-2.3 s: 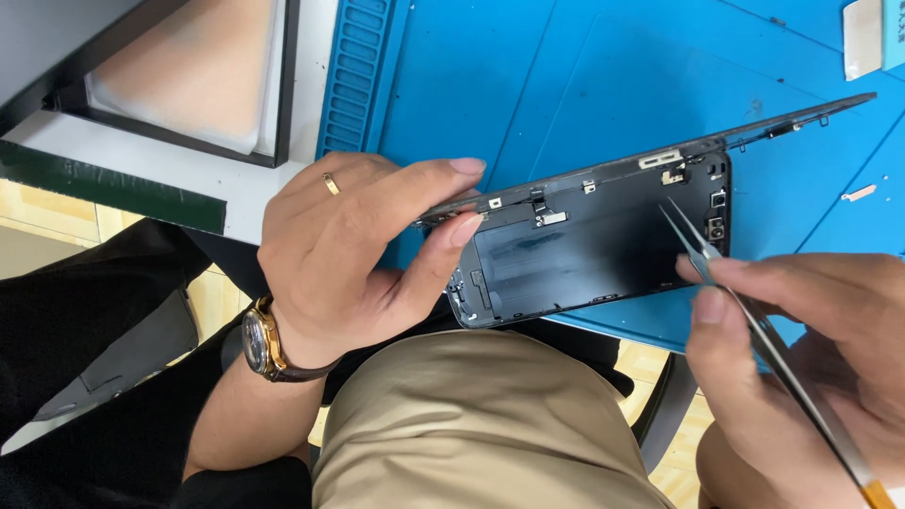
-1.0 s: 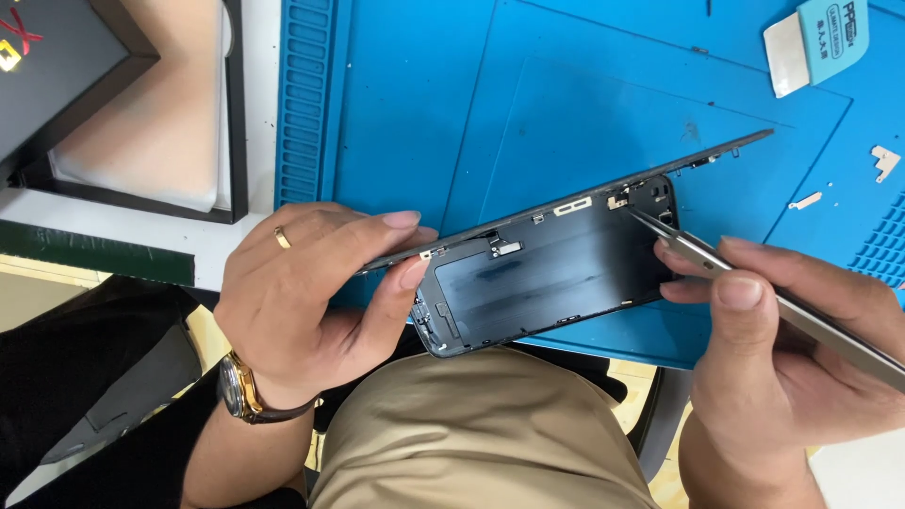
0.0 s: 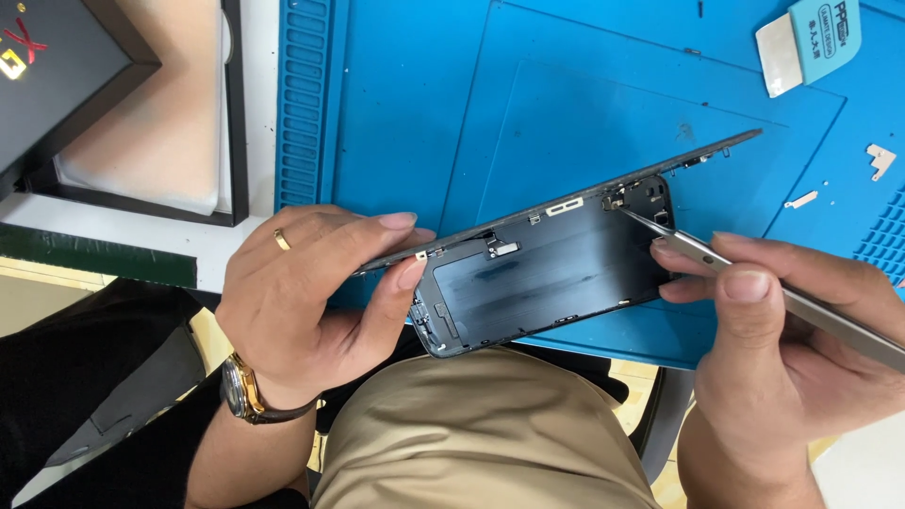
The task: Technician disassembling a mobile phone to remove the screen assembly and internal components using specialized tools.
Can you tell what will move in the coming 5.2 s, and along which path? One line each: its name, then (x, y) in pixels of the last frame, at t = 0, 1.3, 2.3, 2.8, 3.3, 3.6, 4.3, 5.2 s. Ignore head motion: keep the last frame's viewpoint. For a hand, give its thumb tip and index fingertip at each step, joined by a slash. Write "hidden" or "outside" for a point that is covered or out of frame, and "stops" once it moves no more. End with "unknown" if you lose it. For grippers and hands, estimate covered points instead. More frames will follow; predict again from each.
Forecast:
phone screen assembly: (560, 201) (557, 196) (518, 199) (546, 204) (568, 202) (554, 207) (517, 207) (520, 208)
metal tweezers with orange tape: (775, 294) (768, 369) outside (820, 307) (693, 344) (588, 375) (544, 384) (634, 369)
tiny metal connector bracket: (614, 202) hidden (851, 200) (855, 203) (864, 206) hidden hidden hidden
left hand: (414, 257)/(401, 226) (410, 252)/(399, 218) (402, 247)/(381, 226) (404, 259)/(386, 227) (415, 260)/(403, 223) (412, 264)/(415, 220) (417, 253)/(407, 212) (402, 264)/(401, 221)
right hand: (744, 255)/(726, 247) (714, 317)/(720, 281) outside outside/(869, 204) (840, 433)/(763, 344) (581, 301)/(522, 254) (548, 296)/(516, 247) (559, 366)/(556, 236)

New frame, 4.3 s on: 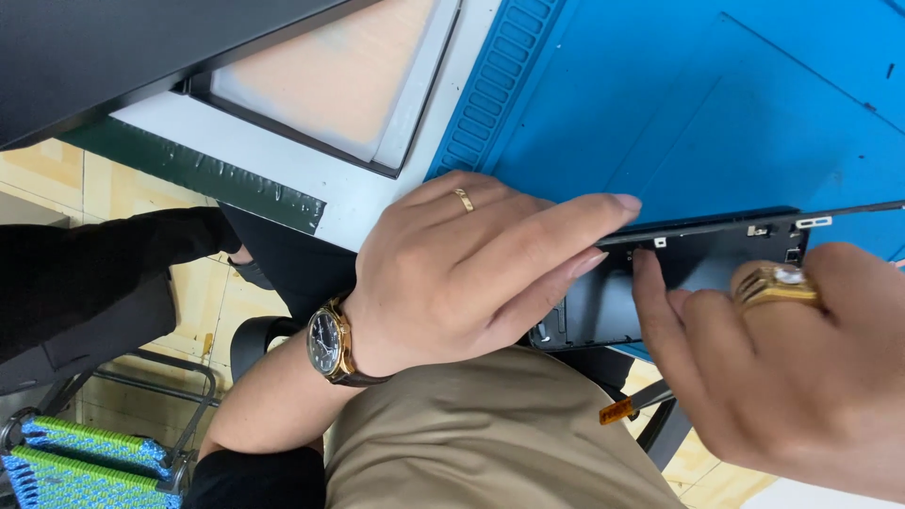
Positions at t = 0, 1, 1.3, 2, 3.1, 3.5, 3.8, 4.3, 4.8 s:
phone screen assembly: (756, 219) (777, 221) (759, 235) (737, 226) (778, 215) (771, 197) (773, 186) (768, 215) (744, 212)
metal tweezers with orange tape: (658, 394) (741, 394) (701, 396) (864, 417) (810, 350) (800, 356) (754, 370) (673, 396) (662, 380)
left hand: (591, 244)/(619, 202) (578, 252)/(617, 210) (581, 256)/(609, 222) (566, 248)/(593, 217) (571, 244)/(610, 205) (579, 234)/(607, 195) (601, 232)/(630, 183) (593, 241)/(632, 196) (586, 226)/(633, 195)
right hand: (674, 310)/(644, 256) (660, 379)/(664, 253) (654, 389)/(668, 257) (866, 379)/(853, 339) (825, 376)/(801, 322) (785, 369)/(822, 355) (815, 440)/(785, 431) (695, 321)/(661, 279) (695, 310)/(640, 260)

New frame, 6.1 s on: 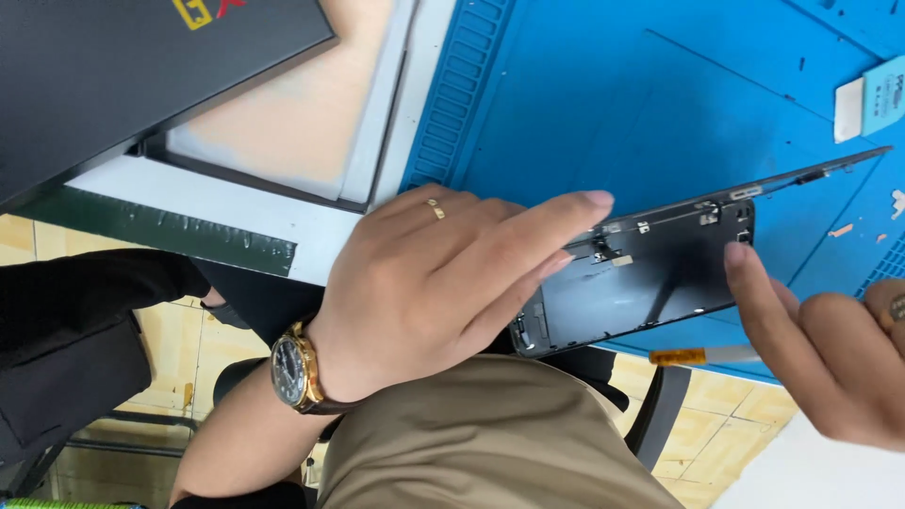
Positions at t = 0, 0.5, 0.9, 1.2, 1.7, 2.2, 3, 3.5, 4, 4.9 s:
phone screen assembly: (714, 199) (716, 196) (718, 190) (714, 191) (708, 190) (701, 159) (705, 129) outside outside hidden
metal tweezers with orange tape: (735, 355) (726, 329) (729, 329) (664, 330) (765, 361) (651, 398) (658, 388) (668, 388) (654, 370) (651, 360)
left hand: (560, 249)/(587, 202) (553, 243)/(580, 201) (552, 242)/(578, 197) (553, 239)/(573, 194) (547, 238)/(564, 191) (610, 198)/(594, 137) (639, 105)/(600, 58) (581, 96)/outside (685, 174)/outside (856, 332)/(749, 10)
right hand: (767, 297)/(725, 254) (753, 261)/(706, 233) (749, 266)/(698, 229) (735, 256)/(704, 233) (809, 322)/(758, 256) (629, 363)/(633, 306) (640, 349)/(667, 298) (654, 351)/(680, 306) (636, 349)/(661, 300) (633, 349)/(656, 292)

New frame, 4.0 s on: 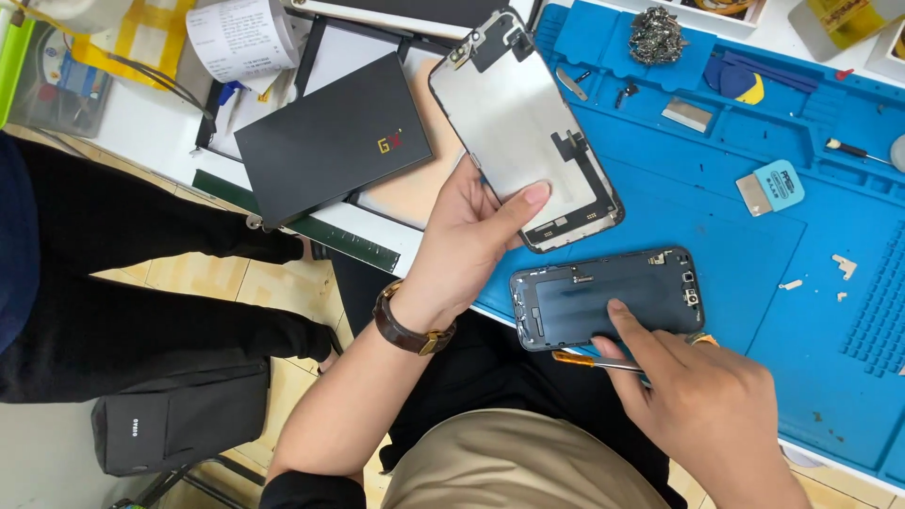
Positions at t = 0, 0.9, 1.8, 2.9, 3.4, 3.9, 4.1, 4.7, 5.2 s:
phone screen assembly: (523, 130) (550, 151) (728, 48) (724, 107) stops
dark phone body: (607, 298) (607, 298) (607, 298) (607, 298) (629, 305) (623, 324) (674, 295) (743, 324) (733, 355)
metal tweezers with orange tape: (615, 365) (612, 356) (613, 354) hidden hidden hidden hidden hidden outside
left hand: (541, 189)/(523, 135) (538, 203)/(540, 135) (690, 78)/(713, 33) (661, 299)/(644, 225) (643, 349)/(658, 241) (655, 334)/(654, 295) (682, 259)/(698, 251) (723, 261)/(847, 299) (701, 276)/(862, 340)

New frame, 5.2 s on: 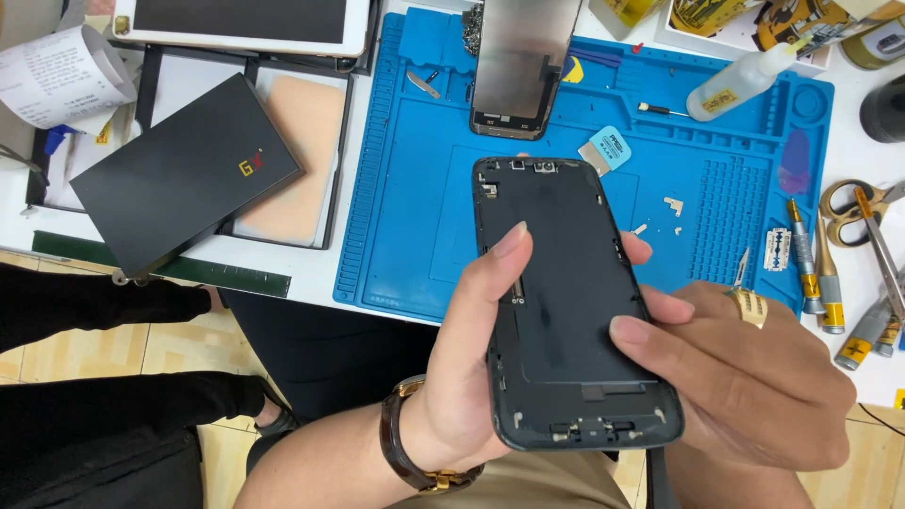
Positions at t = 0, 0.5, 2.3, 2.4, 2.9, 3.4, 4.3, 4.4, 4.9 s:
dark phone body: (573, 294) (568, 296) (534, 311) (515, 301) (471, 275) (474, 273) (514, 289) (534, 288) (563, 277)
left hand: (516, 228)/(642, 253) (494, 240)/(629, 253) unknown
right hand: (658, 340)/(642, 324) (657, 384)/(636, 362) (669, 389)/(686, 346) (665, 409)/(676, 361) (581, 429)/(582, 405) (578, 416)/(578, 403) (580, 399)/(608, 375) (588, 383)/(619, 361) (609, 316)/(643, 303)

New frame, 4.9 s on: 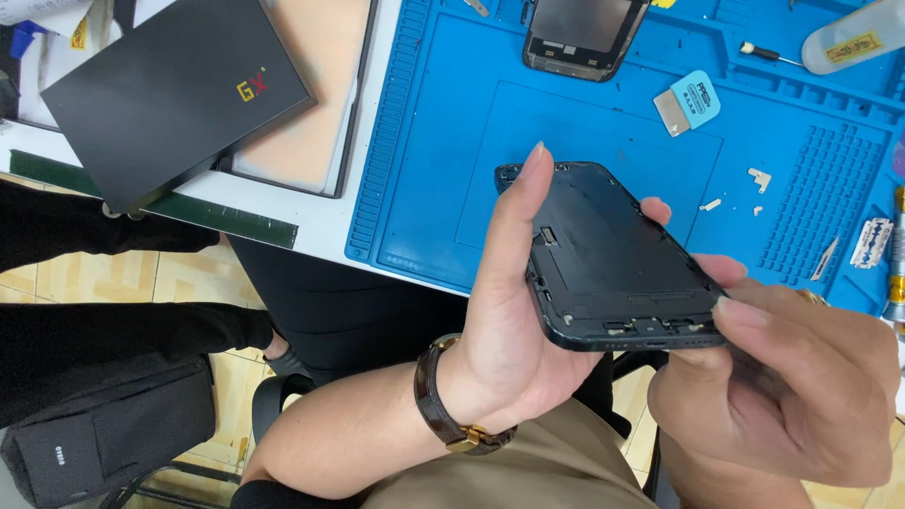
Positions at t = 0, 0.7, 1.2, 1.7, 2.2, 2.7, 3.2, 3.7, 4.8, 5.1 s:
dark phone body: (611, 252) (587, 250) (552, 221) (471, 238) (464, 232) (450, 252) (423, 240) (423, 227) (443, 325) (444, 284)
left hand: (535, 160)/(637, 202) (558, 207)/(661, 246) (542, 218)/(619, 252) (517, 263)/(509, 140) (510, 255)/(502, 133) (520, 276)/(503, 151) (482, 268)/(468, 135) (479, 253)/(471, 129) (530, 339)/(525, 223) (524, 315)/(510, 193)
right hand: (684, 316)/(731, 305) (630, 373)/(696, 333) (610, 376)/(652, 334) (627, 313)/(618, 276) (635, 303)/(631, 266) (627, 295)/(616, 262) (591, 303)/(582, 267) (583, 305)/(569, 266) (615, 329)/(616, 287) (617, 337)/(622, 288)

